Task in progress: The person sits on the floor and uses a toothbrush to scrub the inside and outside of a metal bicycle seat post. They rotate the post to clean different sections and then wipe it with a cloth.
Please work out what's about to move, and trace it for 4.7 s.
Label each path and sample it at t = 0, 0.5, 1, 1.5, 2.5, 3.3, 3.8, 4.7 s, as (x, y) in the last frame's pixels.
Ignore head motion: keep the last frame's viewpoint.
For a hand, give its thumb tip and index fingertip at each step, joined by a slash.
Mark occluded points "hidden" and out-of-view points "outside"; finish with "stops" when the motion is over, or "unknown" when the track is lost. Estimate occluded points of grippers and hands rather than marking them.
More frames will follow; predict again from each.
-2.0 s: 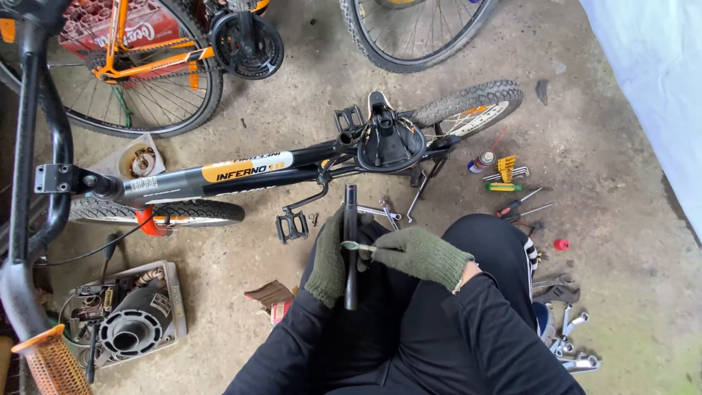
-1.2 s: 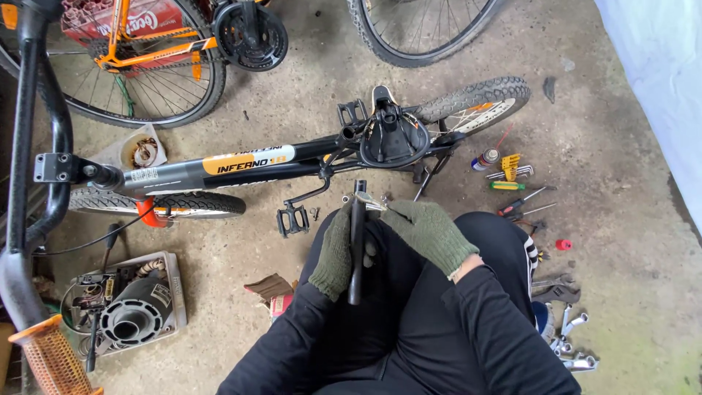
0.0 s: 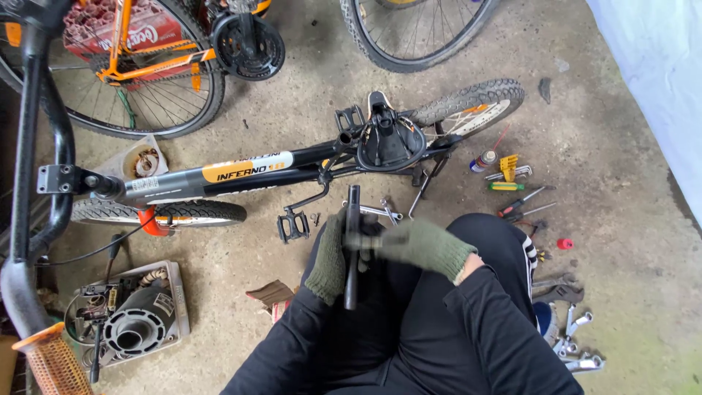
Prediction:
black metal seat post: (352, 248) (354, 246) (352, 246) (349, 243) (348, 246) (350, 246) (357, 240) (362, 236)
toothbrush: (369, 242) (375, 214) (369, 238) (370, 220) (375, 208) (367, 234) (376, 210) (382, 214)
left hand: (325, 205)/(370, 216) (335, 212)/(372, 220) (316, 210)/(350, 200) (316, 206)/(366, 212) (325, 212)/(357, 210) (316, 209)/(351, 203) (343, 207)/(359, 205) (359, 227)/(340, 196)
right hand: (384, 252)/(380, 243) (384, 229)/(382, 222) (382, 251)/(380, 239) (382, 238)/(378, 224) (382, 214)/(378, 208) (374, 246)/(368, 238) (385, 223)/(380, 216) (392, 228)/(391, 219)

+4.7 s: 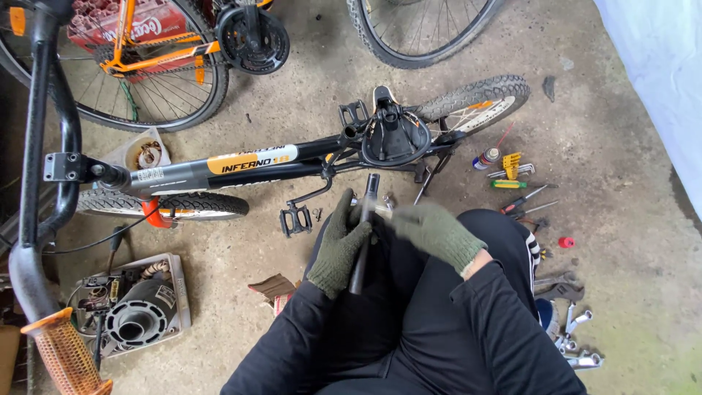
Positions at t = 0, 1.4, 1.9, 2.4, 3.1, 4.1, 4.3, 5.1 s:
toothbrush: (385, 212) (387, 200) (373, 245) (384, 203) (378, 209) (382, 202) (385, 199) (383, 207)
left hand: (362, 225)/(342, 194) (342, 202)/(361, 198) (335, 210)/(359, 195) (339, 206)/(359, 196) (345, 212)/(355, 197) (362, 219)/(366, 202) (359, 215)/(371, 201) (359, 206)/(370, 196)
right hand: (395, 227)/(394, 217) (396, 211)/(394, 199) (386, 256)/(382, 243) (393, 212)/(388, 206) (388, 220)/(382, 212) (389, 211)/(389, 212) (388, 205)/(399, 218) (391, 219)/(390, 217)

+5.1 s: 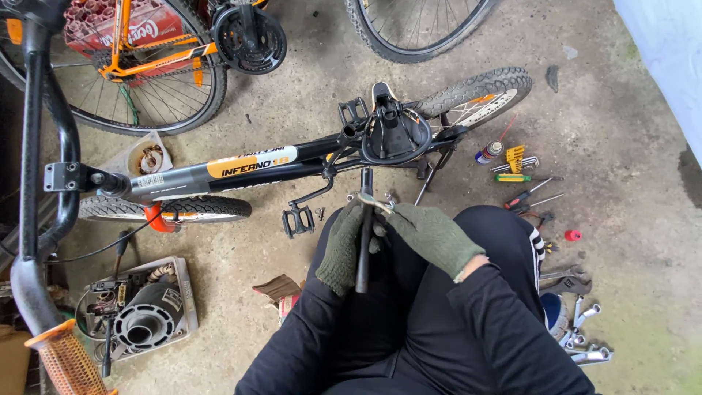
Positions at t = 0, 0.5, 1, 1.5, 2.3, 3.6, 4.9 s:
toothbrush: (383, 206) (381, 213) (375, 233) (379, 208) (369, 226) (377, 225) (376, 219)
left hand: (359, 206)/(370, 196) (332, 207)/(370, 205) (328, 203)/(365, 199) (331, 205)/(364, 206) (332, 205)/(361, 197) (344, 210)/(365, 209) (328, 204)/(353, 192)
right hand: (392, 219)/(390, 216) (394, 227)/(391, 221) (390, 245)/(385, 238) (392, 221)/(388, 221) (378, 241)/(378, 240) (383, 232)/(380, 225) (383, 229)/(378, 217)

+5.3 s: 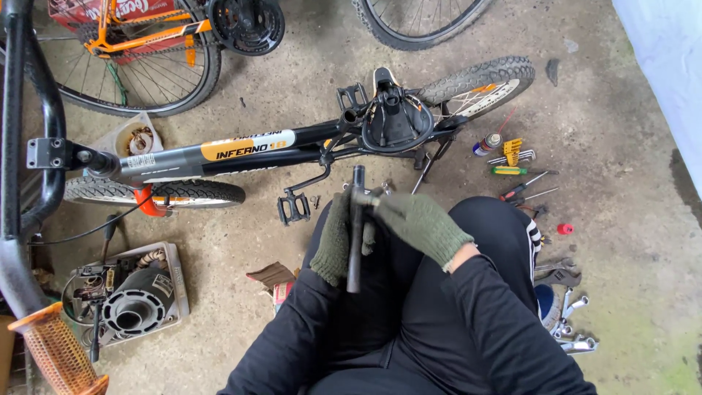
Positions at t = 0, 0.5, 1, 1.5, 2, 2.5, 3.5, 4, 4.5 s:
toothbrush: (376, 202) (380, 199) (371, 223) (376, 198) (370, 222) (405, 180) (377, 190) (375, 214) (382, 186)
left hand: (327, 190)/(365, 200) (334, 190)/(369, 195) (322, 183)/(373, 198) (329, 193)/(374, 201) (327, 191)/(370, 193) (364, 202)/(373, 211) (348, 204)/(360, 194) (352, 203)/(373, 208) (357, 206)/(368, 192)
right hand: (383, 212)/(378, 202) (380, 204)/(384, 209) (377, 227)/(371, 219) (380, 208)/(376, 199) (367, 231)/(365, 221) (399, 192)/(401, 166) (377, 207)/(377, 200) (386, 224)/(377, 218) (385, 201)/(380, 193)

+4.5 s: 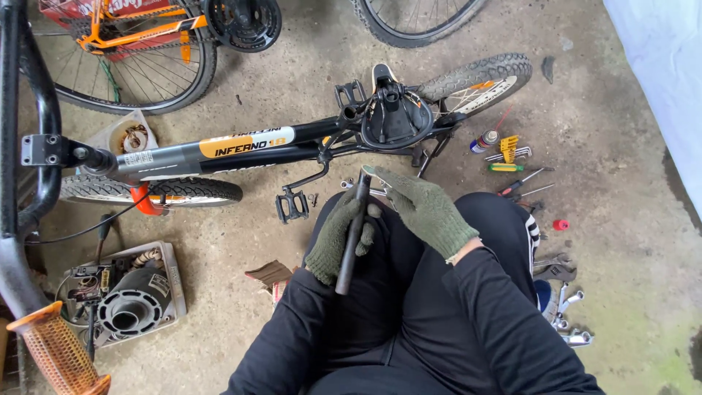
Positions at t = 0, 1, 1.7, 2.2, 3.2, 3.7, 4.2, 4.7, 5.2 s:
black metal seat post: (354, 232) (351, 224) (356, 223) (347, 220) (358, 222) (354, 222) (342, 219) (352, 231) (355, 238)
toothbrush: (383, 180) (394, 180) (361, 197) (349, 223) (363, 206) (356, 204) (353, 236) (358, 224) (357, 218)
left hand: (357, 200)/(368, 186) (337, 185)/(365, 196) (324, 183)/(355, 185) (326, 181)/(342, 175) (331, 191)/(351, 181) (334, 176)/(358, 171) (319, 180)/(342, 170) (317, 203)/(351, 189) (316, 210)/(350, 196)
right hand: (385, 195)/(381, 187) (397, 194)/(391, 173) (369, 216)/(359, 195) (347, 236)/(334, 214) (364, 222)/(362, 207) (365, 232)/(349, 194) (366, 268)/(342, 228) (372, 254)/(349, 215) (373, 253)/(356, 214)

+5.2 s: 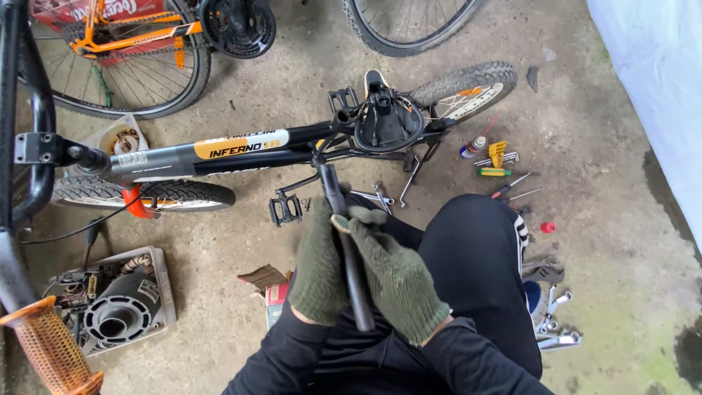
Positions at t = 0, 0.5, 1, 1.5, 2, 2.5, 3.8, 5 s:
black metal seat post: (346, 247) (329, 245) (356, 255) (339, 256) (342, 255) (354, 259) stops
toothbrush: (348, 227) (345, 266) (355, 234) (349, 264) (350, 272) (361, 245) (363, 232) (361, 234)
left hand: (308, 220)/(340, 205) (306, 225)/(339, 211) (306, 252)/(338, 235) (307, 237)/(336, 220) (311, 244)/(340, 226) (315, 243)/(344, 226) (331, 204)/(366, 194) (315, 212)/(337, 198)
right hand: (364, 262)/(347, 222) (359, 292)/(346, 258) (370, 267)/(349, 228) (361, 294)/(343, 259) (357, 298)/(340, 267) (375, 276)/(368, 244) (375, 265)/(364, 230) (370, 269)/(360, 227)

